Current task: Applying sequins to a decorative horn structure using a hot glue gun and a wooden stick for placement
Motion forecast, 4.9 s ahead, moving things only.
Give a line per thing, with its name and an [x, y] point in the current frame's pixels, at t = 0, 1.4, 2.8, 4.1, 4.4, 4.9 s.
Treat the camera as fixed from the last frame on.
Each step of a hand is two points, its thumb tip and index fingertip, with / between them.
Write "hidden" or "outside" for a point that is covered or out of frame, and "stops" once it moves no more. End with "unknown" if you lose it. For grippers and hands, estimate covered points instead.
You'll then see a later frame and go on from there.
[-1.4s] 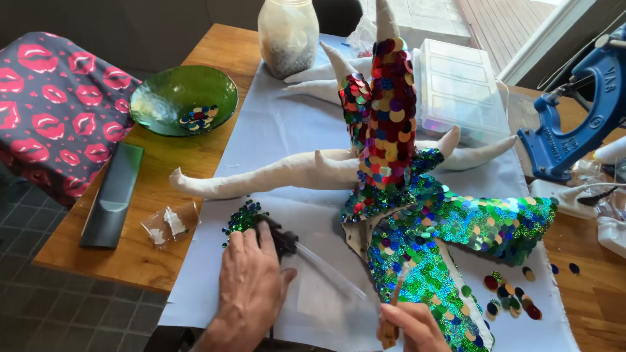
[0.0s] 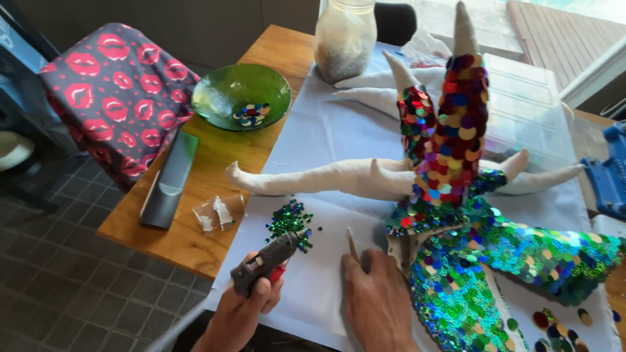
black hot glue gun: [264, 264] [245, 248] [243, 240] stops
left hand: [266, 278]/[279, 270] [239, 262]/[268, 257] [239, 254]/[269, 249] stops
right hand: [351, 274]/[347, 256] [301, 235]/[297, 220] [309, 223]/[302, 221] [302, 224]/[307, 220] [289, 226]/[288, 217] [276, 233]/[276, 228]

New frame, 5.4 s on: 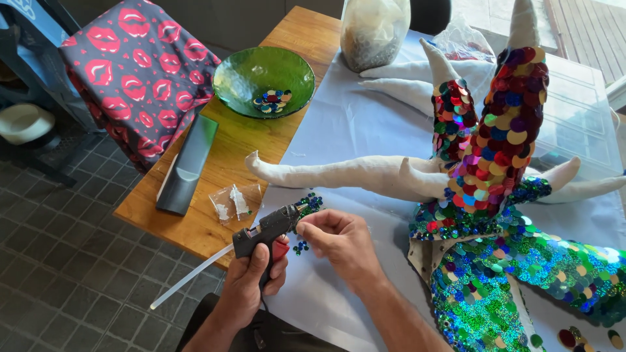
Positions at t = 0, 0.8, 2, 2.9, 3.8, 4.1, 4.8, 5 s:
black hot glue gun: [265, 232] [265, 233] [267, 239] [334, 284] [336, 295] [339, 299] [335, 291] [335, 292]
wooden stick: hidden hidden hidden [396, 295] [400, 299] [409, 297] [397, 289] [405, 288]
left hand: [262, 247]/[289, 245] [262, 249]/[290, 247] [268, 254]/[295, 238] [354, 305]/[352, 289] [351, 314]/[366, 312] [354, 320]/[360, 306] [350, 307]/[365, 309] [350, 311]/[367, 310]
right hand: [299, 226]/[300, 228] [317, 228]/[337, 232] [374, 238]/[362, 218] [393, 313]/[396, 305] [394, 307]/[400, 303] [402, 302]/[413, 312] [392, 298]/[402, 285] [400, 295]/[408, 289]

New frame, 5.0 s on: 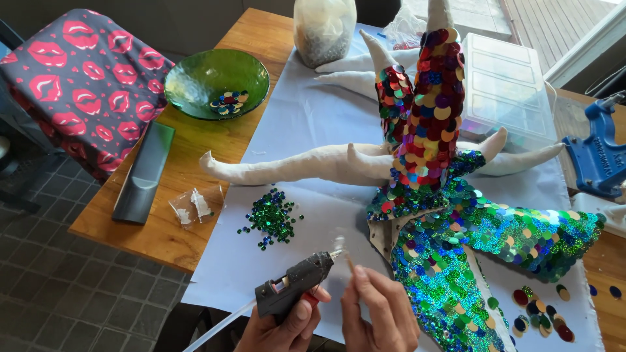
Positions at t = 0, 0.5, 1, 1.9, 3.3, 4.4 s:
black hot glue gun: [293, 284] [290, 285] [289, 284] [288, 282] [286, 281] [283, 277]
wooden stick: [352, 270] [357, 282] [345, 277] [339, 277] [338, 266] [334, 267]
left hand: [307, 300]/[327, 298] [301, 300]/[322, 301] [297, 301]/[321, 304] [297, 301]/[321, 303] [299, 296]/[319, 300] [295, 290]/[317, 294]
right hand: [349, 278]/[354, 270] [363, 290]/[364, 286] [344, 282]/[347, 271] [335, 277]/[338, 266] [335, 273]/[337, 265] [333, 272]/[333, 274]

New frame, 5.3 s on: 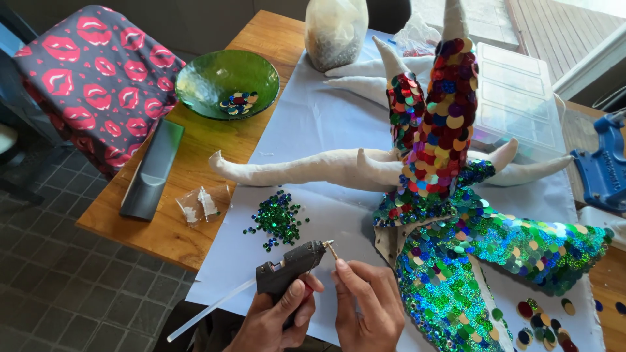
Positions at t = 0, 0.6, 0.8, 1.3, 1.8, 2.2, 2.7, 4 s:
left hand: [300, 281]/[319, 289] [300, 276]/[318, 284] [296, 268]/[317, 278] [297, 271]/[318, 282] [303, 276]/[319, 283] stops
right hand: [336, 274]/[338, 260] [333, 271]/[333, 255] [336, 272]/[331, 248] [335, 266]/[340, 253] [331, 270]/[335, 252] [342, 270]/[349, 255] [333, 273]/[336, 264] [342, 277]/[346, 265]

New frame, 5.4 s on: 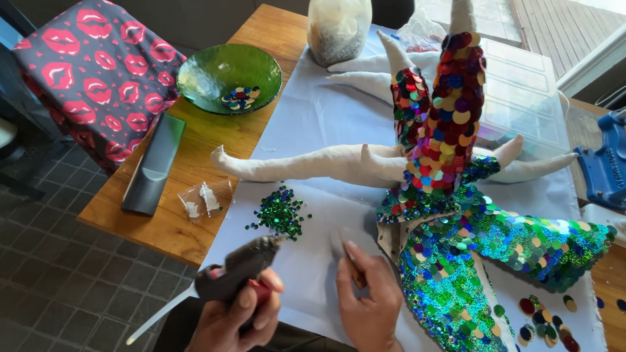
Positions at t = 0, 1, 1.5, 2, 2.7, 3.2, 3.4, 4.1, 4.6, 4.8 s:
black hot glue gun: [238, 271] [158, 318] [261, 236] [272, 235] [372, 220] [381, 206] [379, 206] [378, 204] [370, 208] [367, 209]
wooden stick: [351, 262] [340, 217] [338, 212] [331, 214] [385, 271] [385, 272] [384, 273] [395, 274] [429, 222] [432, 220]
small green sequin: [309, 216] [309, 216] [309, 218] hidden hidden [358, 258] [360, 256] [366, 249] [417, 187] [419, 186]
left hand: [248, 296]/[279, 289] [256, 304]/[244, 294] [271, 255]/[291, 243] [282, 254]/[299, 243] [381, 237]/[377, 237] [391, 222]/[380, 229] [388, 220]/[372, 230] [388, 219]/[371, 231] [382, 224]/[380, 225] [380, 225]/[378, 226]
right hand: [343, 262]/[350, 243] [325, 215]/[322, 220] [331, 208]/[329, 212] [324, 212]/[322, 212] [374, 262]/[369, 260] [375, 267]/[371, 264] [375, 268]/[370, 264] [386, 267]/[383, 264] [421, 220]/[424, 214] [424, 215]/[427, 210]

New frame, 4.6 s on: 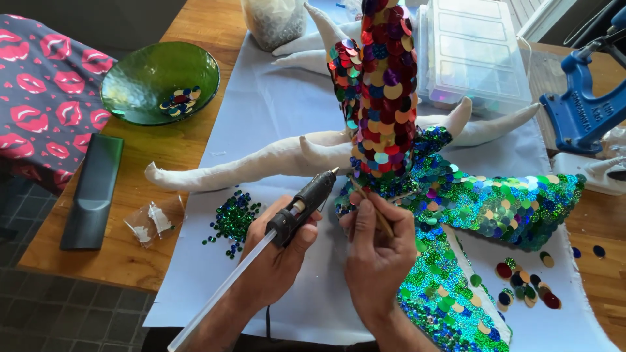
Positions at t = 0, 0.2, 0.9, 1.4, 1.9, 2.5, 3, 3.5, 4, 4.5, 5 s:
black hot glue gun: [301, 207] [299, 208] [300, 210] [281, 229] [180, 278] [200, 269] [203, 267] [303, 230] [315, 193] [314, 191] [282, 220]
wooden stick: [374, 209] [377, 206] [379, 206] [386, 215] [301, 231] [276, 218] [299, 222] [339, 251] [341, 249] [340, 249] [363, 249]
small green sequin: hidden hidden hidden hidden hidden [254, 223] [267, 224] hidden hidden hidden [326, 236]
left hand: [310, 225]/[320, 222] [308, 227]/[318, 223] [309, 227]/[319, 225] [288, 246]/[303, 240] [180, 301]/[221, 272] [203, 287]/[230, 272] [204, 289]/[236, 268] [309, 249]/[312, 246] [322, 206]/[317, 220] [321, 205]/[308, 221] [290, 242]/[301, 230]
right hand: [364, 208]/[368, 201] [367, 202]/[371, 195] [369, 202]/[374, 194] [380, 218]/[385, 211] [287, 234]/[282, 229] [268, 220]/[266, 219] [291, 222]/[287, 223] [330, 247]/[321, 250] [333, 246]/[324, 245] [335, 245]/[326, 245] [364, 248]/[355, 243]

